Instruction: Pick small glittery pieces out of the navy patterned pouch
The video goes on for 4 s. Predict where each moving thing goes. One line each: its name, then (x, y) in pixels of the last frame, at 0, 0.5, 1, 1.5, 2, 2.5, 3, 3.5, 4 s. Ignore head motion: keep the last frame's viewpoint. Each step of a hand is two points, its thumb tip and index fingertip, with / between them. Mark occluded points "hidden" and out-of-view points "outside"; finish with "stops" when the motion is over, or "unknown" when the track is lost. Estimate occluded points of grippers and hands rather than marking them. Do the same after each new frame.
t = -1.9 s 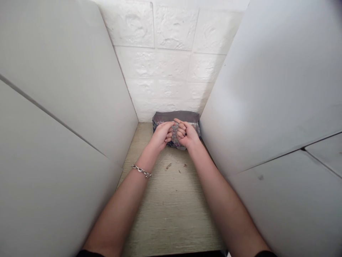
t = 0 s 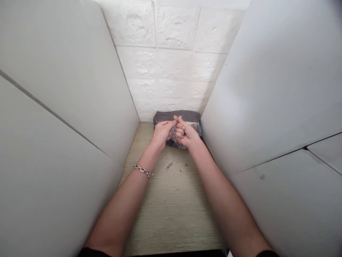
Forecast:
right hand: (179, 117)/(175, 118) (179, 117)/(174, 118) (179, 118)/(174, 119) (177, 118)/(173, 119) (175, 119)/(172, 119) (176, 117)/(173, 120) (179, 124)/(177, 119) (179, 120)/(182, 125) (182, 115)/(179, 119)

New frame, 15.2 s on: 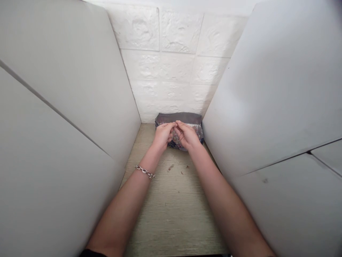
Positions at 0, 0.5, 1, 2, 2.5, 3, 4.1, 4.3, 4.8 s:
right hand: (178, 122)/(178, 122) (179, 122)/(179, 122) (179, 122)/(178, 122) (176, 122)/(174, 124) (182, 118)/(181, 122) (184, 117)/(178, 122) (179, 120)/(177, 120) stops

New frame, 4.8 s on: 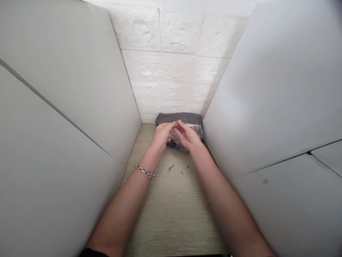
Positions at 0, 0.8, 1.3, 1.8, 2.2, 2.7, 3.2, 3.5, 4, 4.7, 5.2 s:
left hand: (178, 123)/(175, 127) (179, 124)/(180, 126) (179, 125)/(180, 126) (180, 123)/(180, 125) (179, 124)/(180, 125) (179, 123)/(179, 126) (180, 123)/(177, 128) (181, 124)/(178, 129) (179, 121)/(182, 128) (179, 114)/(182, 118) (171, 95)/(178, 103)
right hand: (179, 121)/(179, 122) (181, 120)/(181, 121) (180, 119)/(181, 122) (182, 120)/(182, 121) (181, 119)/(181, 121) (179, 120)/(180, 121) (179, 119)/(178, 126) (180, 120)/(179, 125) (181, 118)/(179, 124) (191, 120)/(190, 123) (189, 121)/(187, 124)

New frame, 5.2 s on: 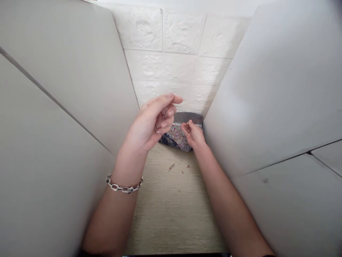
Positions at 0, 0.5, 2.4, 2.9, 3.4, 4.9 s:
small strand of glittery beads: (172, 166) (172, 166) (168, 164) (167, 159) (165, 156) (166, 156)
left hand: (173, 94)/(180, 103) (180, 109)/(183, 114) (175, 155)/(175, 156) (168, 154)/(168, 155) (169, 150)/(166, 151) (189, 110)/(190, 124)
right hand: (190, 121)/(188, 123) (189, 109)/(185, 107) unknown

